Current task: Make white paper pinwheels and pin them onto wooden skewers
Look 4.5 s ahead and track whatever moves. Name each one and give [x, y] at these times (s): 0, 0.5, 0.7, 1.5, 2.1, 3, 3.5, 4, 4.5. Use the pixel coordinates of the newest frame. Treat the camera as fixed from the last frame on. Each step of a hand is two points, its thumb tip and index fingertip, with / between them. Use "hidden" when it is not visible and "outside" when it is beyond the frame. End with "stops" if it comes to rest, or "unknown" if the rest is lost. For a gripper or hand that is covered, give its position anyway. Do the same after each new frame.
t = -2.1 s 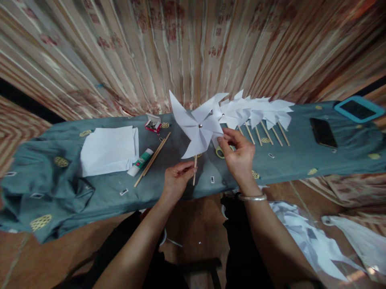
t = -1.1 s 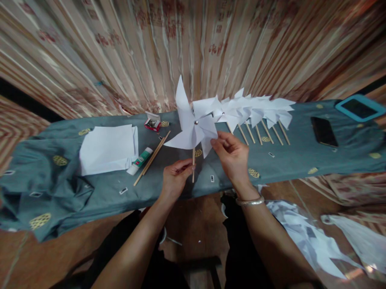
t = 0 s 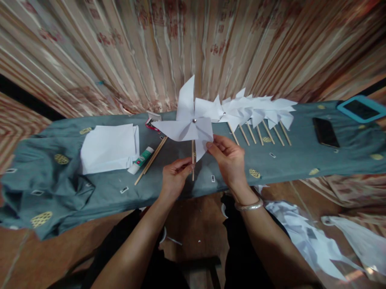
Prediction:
white paper pinwheel on a wooden skewer: [194, 121] [195, 122] [195, 122] [195, 122] [203, 127] [203, 126] [200, 124] stops
right hand: [206, 144]/[207, 138] [209, 142]/[209, 137] [208, 142]/[209, 138] [197, 148]/[199, 146] [232, 133]/[235, 127] [224, 136]/[227, 131] [219, 139]/[221, 134] [214, 141]/[216, 137] [206, 145]/[207, 139]

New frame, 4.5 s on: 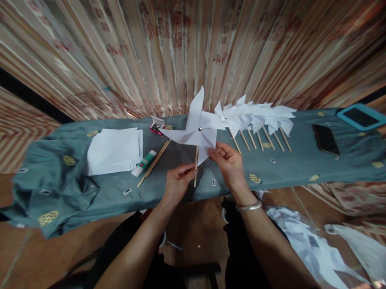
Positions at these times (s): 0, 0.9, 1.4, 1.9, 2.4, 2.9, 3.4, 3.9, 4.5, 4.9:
white paper pinwheel on a wooden skewer: [200, 130] [199, 128] [198, 125] [200, 125] [199, 125] [198, 124] [197, 124] stops
left hand: [199, 171]/[197, 166] [197, 168]/[197, 163] [197, 166]/[197, 159] [198, 163]/[199, 158] [196, 160]/[198, 157] [195, 159]/[196, 157] stops
right hand: [208, 150]/[208, 144] [198, 147]/[199, 144] [201, 143]/[200, 143] [220, 130]/[221, 128] [218, 128]/[220, 125] [215, 128]/[217, 126] [213, 129]/[214, 126] [212, 130]/[213, 127] [209, 131]/[210, 130] [205, 134]/[205, 131]

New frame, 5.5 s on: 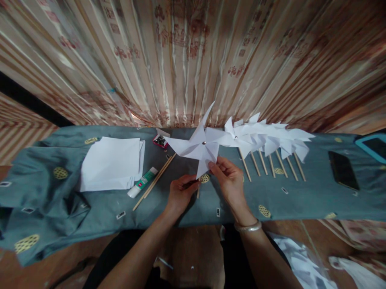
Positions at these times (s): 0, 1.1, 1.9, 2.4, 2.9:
white paper pinwheel on a wooden skewer: [204, 143] [207, 143] [233, 130] [225, 136] [224, 136]
left hand: [201, 183]/[202, 179] [202, 184]/[203, 181] [197, 182]/[199, 177] [194, 181]/[196, 177] [169, 180]/[173, 172]
right hand: [209, 163]/[208, 159] [196, 172]/[201, 176] [232, 155]/[232, 155] [230, 154]/[233, 153] [230, 161]/[227, 158]

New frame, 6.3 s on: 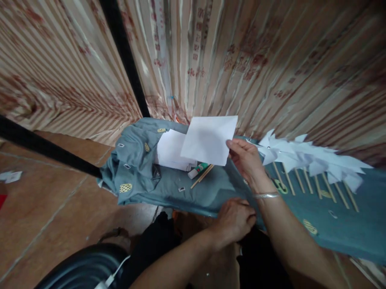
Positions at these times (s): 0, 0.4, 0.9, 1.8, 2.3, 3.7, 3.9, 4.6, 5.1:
square sheet of white paper: [209, 139] [266, 167] [264, 193] [250, 183] [245, 183] [248, 185] [249, 186] [253, 192] [254, 194]
right hand: [226, 142]/[226, 146] [283, 174]/[281, 174] [255, 209]/[249, 205] [254, 184]/[254, 174] [253, 182]/[253, 174] [264, 193]/[268, 177] [274, 194]/[279, 178] [274, 197]/[273, 180] [232, 215]/[234, 195]

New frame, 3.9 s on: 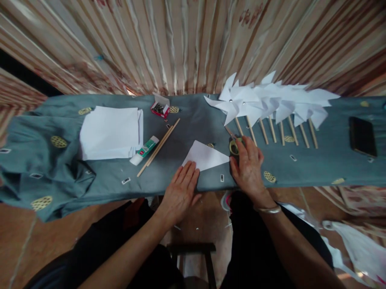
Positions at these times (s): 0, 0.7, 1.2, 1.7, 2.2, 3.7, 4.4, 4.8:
square sheet of white paper: [202, 158] [199, 164] [203, 164] [203, 164] [203, 170] [187, 169] [198, 171] [196, 167]
left hand: [198, 193]/[199, 171] [176, 194]/[173, 173] [182, 175]/[178, 154] [187, 176]/[179, 151] [191, 178]/[182, 151] [176, 173]/[157, 146] [182, 183]/[186, 182] [179, 175]/[182, 169]
right hand: [232, 158]/[236, 139] [230, 163]/[228, 145] [189, 193]/[188, 172] [202, 170]/[211, 147] [214, 162]/[209, 149] [201, 185]/[192, 181] [215, 179]/[211, 180] [211, 167]/[212, 170]

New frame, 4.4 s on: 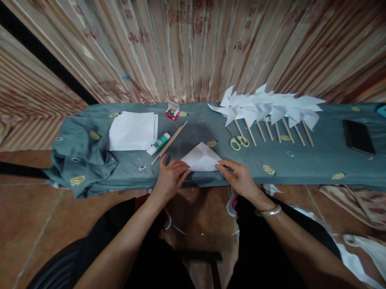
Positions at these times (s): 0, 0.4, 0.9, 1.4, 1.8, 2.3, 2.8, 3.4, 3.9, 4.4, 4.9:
left hand: [188, 170]/[192, 170] [186, 164]/[189, 160] [206, 182]/[208, 164] [208, 181]/[207, 161] unknown
right hand: [217, 166]/[214, 169] [214, 157]/[214, 162] [214, 156]/[214, 158] [215, 156]/[215, 159] [214, 156]/[215, 158] [215, 155]/[215, 158] [209, 165]/[210, 155] [223, 166]/[222, 156] [235, 165]/[227, 157] [220, 161]/[219, 160] [224, 152]/[222, 149]

